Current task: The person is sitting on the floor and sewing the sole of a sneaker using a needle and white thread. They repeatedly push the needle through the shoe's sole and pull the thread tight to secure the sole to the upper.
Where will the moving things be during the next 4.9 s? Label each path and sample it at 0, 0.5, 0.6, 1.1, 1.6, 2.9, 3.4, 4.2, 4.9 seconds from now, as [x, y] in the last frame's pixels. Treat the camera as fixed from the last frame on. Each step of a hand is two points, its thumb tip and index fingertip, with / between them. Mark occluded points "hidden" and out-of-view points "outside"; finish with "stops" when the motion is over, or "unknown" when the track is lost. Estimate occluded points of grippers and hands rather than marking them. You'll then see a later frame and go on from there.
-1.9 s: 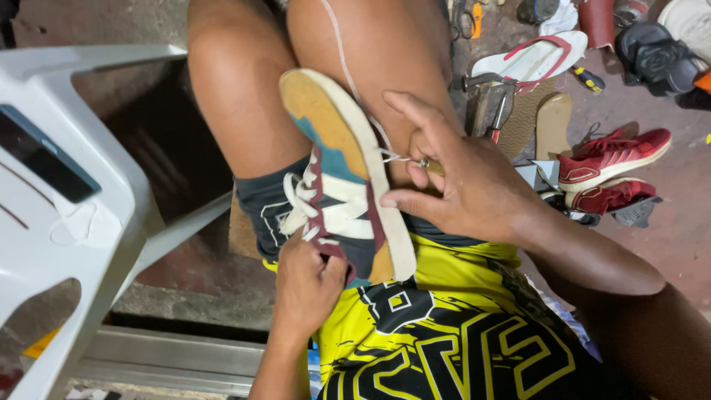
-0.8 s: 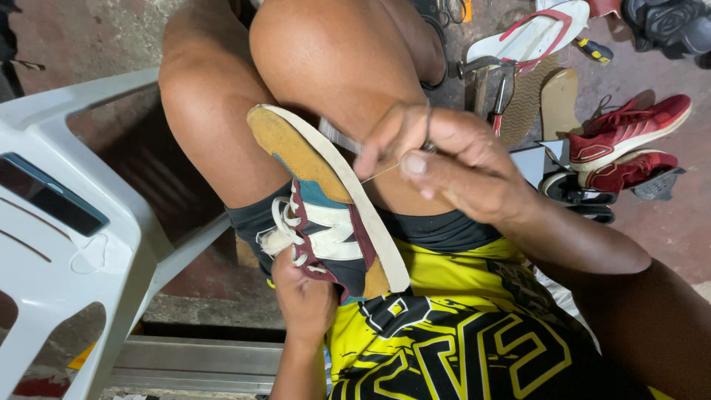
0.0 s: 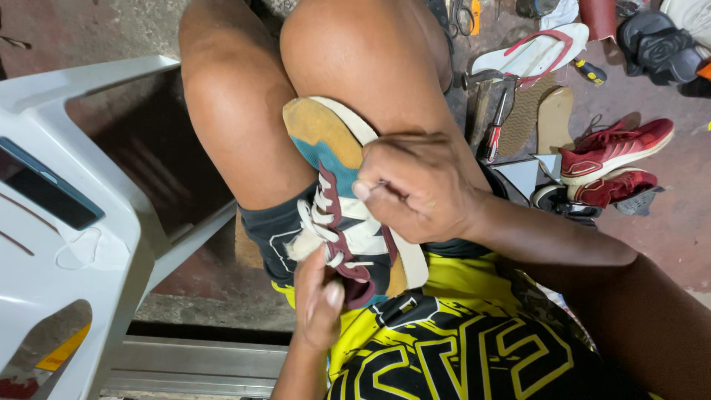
multicolored sneaker: [350, 206] [321, 206] [323, 211] [333, 228] [330, 206] [347, 193] [347, 193] [365, 192] [350, 208]
wooden-handled sewing awl: [383, 183] [507, 125] [502, 125] [363, 230] [374, 198] hidden hidden hidden [438, 183]
white sewing thread: [415, 154] [420, 145] [407, 128] [390, 156] [390, 156] hidden hidden hidden hidden
left hand: [339, 272]/[349, 243] [310, 263]/[311, 223] [297, 264]/[304, 223] [297, 285]/[309, 221] [334, 265]/[328, 220] [370, 245]/[368, 222] [367, 242]/[359, 208] [299, 274]/[267, 257] [326, 261]/[338, 266]
right hand: [361, 186]/[376, 187] [515, 88]/[478, 100] [501, 120]/[468, 111] [392, 236]/[360, 219] [410, 203]/[376, 190] [402, 178]/[384, 167] [381, 175]/[394, 162] [409, 174]/[413, 175] [400, 193]/[390, 184]

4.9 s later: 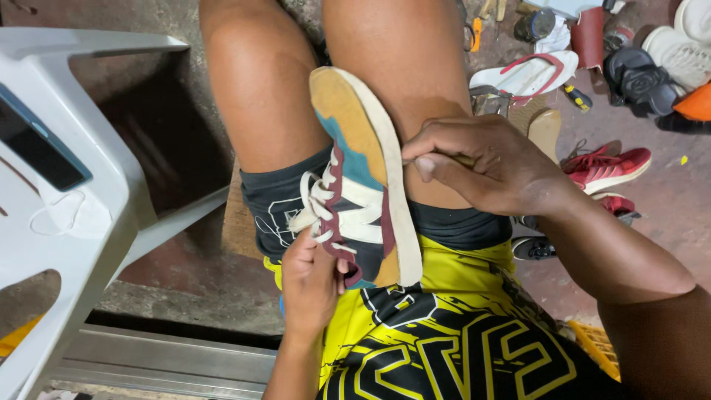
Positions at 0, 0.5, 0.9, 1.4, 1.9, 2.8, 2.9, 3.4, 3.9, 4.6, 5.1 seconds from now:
multicolored sneaker: [363, 183] [351, 197] [350, 197] [349, 192] [351, 191] [345, 155] [345, 146] [349, 182] [347, 162] [345, 153] [361, 191]
wooden-handled sewing awl: [455, 159] hidden hidden hidden hidden [423, 171] [419, 170] [395, 162] [469, 195] [492, 155] [512, 121]
white sewing thread: hidden [373, 115] [373, 120] hidden hidden [413, 150] [420, 149] [386, 165] [418, 189] [441, 88] [418, 153]
left hand: [329, 238]/[340, 246] [347, 206]/[340, 179] [336, 192]/[341, 170] [332, 195]/[330, 165] [329, 202]/[329, 177] [417, 188]/[406, 161] [424, 170]/[420, 150] [349, 182]/[337, 173] [430, 207]/[420, 127] [442, 208]/[401, 107] [301, 257]/[315, 249]
right hand: [418, 166]/[408, 158] [416, 169]/[400, 160] [416, 172]/[397, 161] [426, 185]/[406, 159] [398, 176]/[444, 160] [429, 173]/[470, 166] [431, 174]/[471, 164] [398, 170]/[395, 146] [436, 211]/[447, 209] [504, 144]/[491, 109] [502, 136]/[487, 98]

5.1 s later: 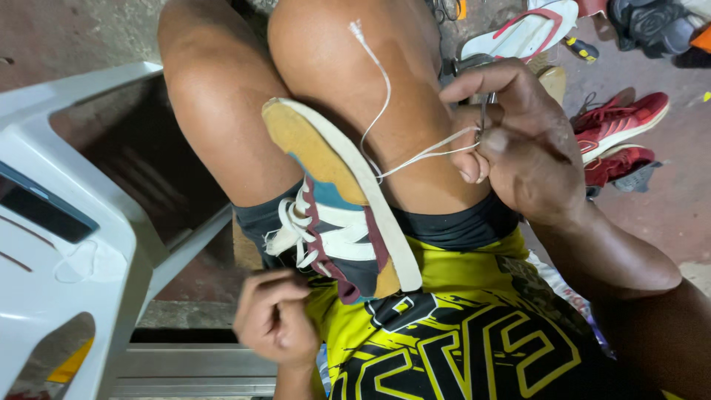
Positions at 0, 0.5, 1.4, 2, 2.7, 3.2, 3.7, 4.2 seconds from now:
multicolored sneaker: [342, 206] [368, 187] [382, 175] [363, 193] [328, 211] [335, 210] [356, 201] [373, 203]
wooden-handled sewing awl: [484, 124] hidden hidden [426, 163] [444, 181] [410, 172] [440, 156] [382, 195]
white sewing thread: [389, 169] [424, 128] [391, 94] [390, 85] [349, 111] [379, 177] hidden hidden
left hand: [290, 282]/[302, 274] [337, 244]/[328, 263] [261, 274]/[276, 270] [262, 279]/[253, 279] [329, 241]/[324, 228] [322, 227]/[321, 208] [355, 236]/[359, 211] [383, 239]/[382, 218]
right hand: [474, 143]/[455, 100] [385, 200]/[403, 112] [401, 178]/[409, 98] [377, 198]/[384, 121] [433, 223]/[415, 125] [399, 187]/[399, 180] [409, 173]/[418, 182] [356, 181]/[372, 179]

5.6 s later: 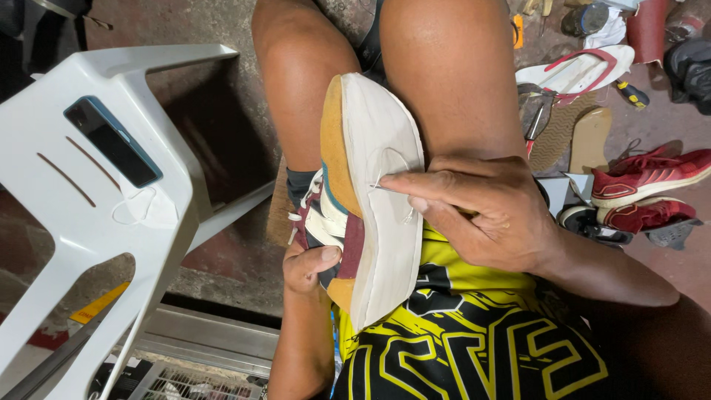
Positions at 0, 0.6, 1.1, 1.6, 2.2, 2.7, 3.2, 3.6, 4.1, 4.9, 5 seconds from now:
multicolored sneaker: [363, 202] [364, 196] [358, 187] [373, 175] [370, 168] [374, 168] [389, 176] [401, 166] [388, 170] [377, 188] [377, 189]
wooden-handled sewing awl: [383, 186] [400, 168] [403, 158] hidden hidden hidden hidden hidden hidden hidden hidden
white sewing thread: [394, 153] [394, 153] [394, 153] [394, 153] [394, 153] [354, 200] [321, 237] [335, 219] [339, 241] [408, 138] [408, 138]
left hand: [327, 255]/[341, 188] [345, 250]/[351, 208] [347, 241]/[351, 199] [394, 228]/[390, 194] [390, 220]/[388, 188] [394, 218]/[389, 184] [289, 254]/[308, 255] [337, 232]/[318, 218] [304, 259]/[315, 261] [367, 207]/[365, 180] [363, 205]/[363, 182]
right hand: [418, 200]/[392, 180] [435, 185]/[408, 163] [438, 175]/[408, 151] [434, 153]/[413, 136] [434, 146]/[413, 134] [412, 141]/[420, 139] [438, 153]/[443, 147] [451, 143]/[448, 142] [447, 148]/[436, 138] [439, 155]/[426, 148] [439, 155]/[426, 146]

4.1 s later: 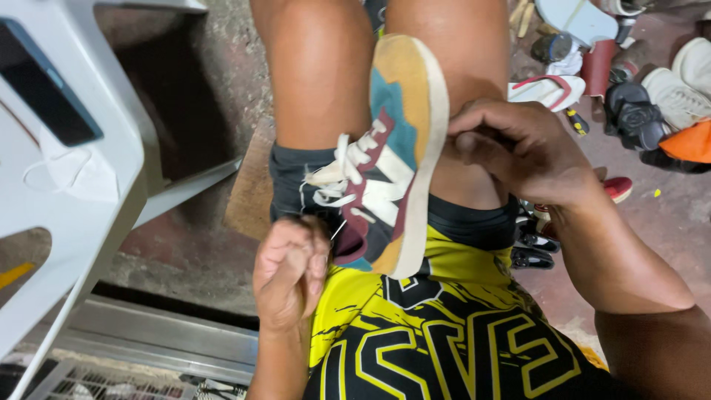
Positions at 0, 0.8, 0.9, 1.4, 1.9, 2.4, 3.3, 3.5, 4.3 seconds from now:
multicolored sneaker: [394, 161] [374, 180] [374, 180] [378, 166] [376, 179] [377, 171] [383, 167] stops
white sewing thread: [337, 231] [415, 130] [414, 130] [417, 119] [414, 130] hidden hidden hidden hidden
left hand: [297, 246]/[308, 250] [364, 197]/[361, 170] [359, 195]/[359, 171] [371, 173]/[372, 150] [363, 184]/[368, 162] [368, 195]/[352, 159] [356, 187]/[357, 159] stops
right hand: [460, 146]/[451, 135] [462, 151]/[448, 141] [463, 151]/[451, 139] [468, 180]/[441, 146] [465, 177]/[457, 158] [462, 162]/[454, 143] [432, 154]/[465, 143] [463, 156]/[460, 139] [436, 159]/[469, 143]

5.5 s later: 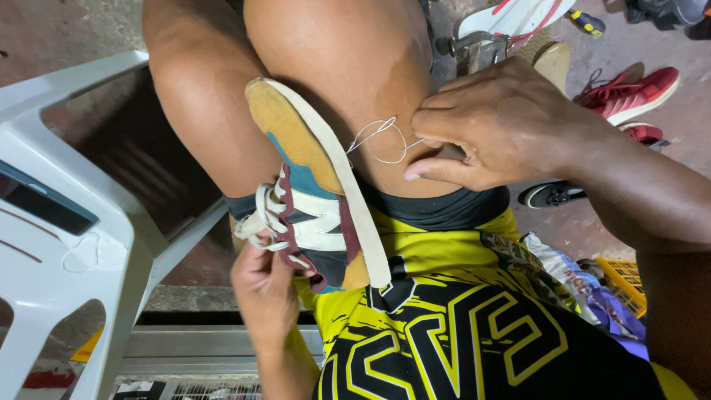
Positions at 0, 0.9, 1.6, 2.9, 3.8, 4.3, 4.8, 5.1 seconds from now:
multicolored sneaker: [318, 191] [317, 188] [312, 193] [314, 215] [325, 210] [324, 199] [328, 206] [329, 208]
wooden-handled sewing awl: [431, 141] [502, 73] [455, 67] [392, 166] [389, 185] [390, 197] [403, 37] hidden
white sewing thread: [380, 133] [406, 113] [392, 118] [321, 188] [295, 192] [338, 204] [330, 143] [335, 209]
left hand: [288, 238]/[290, 221] [297, 235]/[302, 243] [295, 262]/[305, 234] [271, 241]/[231, 226] [278, 242]/[238, 199] [377, 222]/[289, 150] [401, 225]/[264, 151] [402, 227]/[257, 148]
right hand: [415, 175]/[447, 140] [461, 88]/[488, 68] [409, 72]/[387, 41] [351, 211]/[351, 205] [354, 205]/[355, 191] [346, 223]/[335, 190] [376, 42]/[387, 34] [461, 48]/[439, 24]

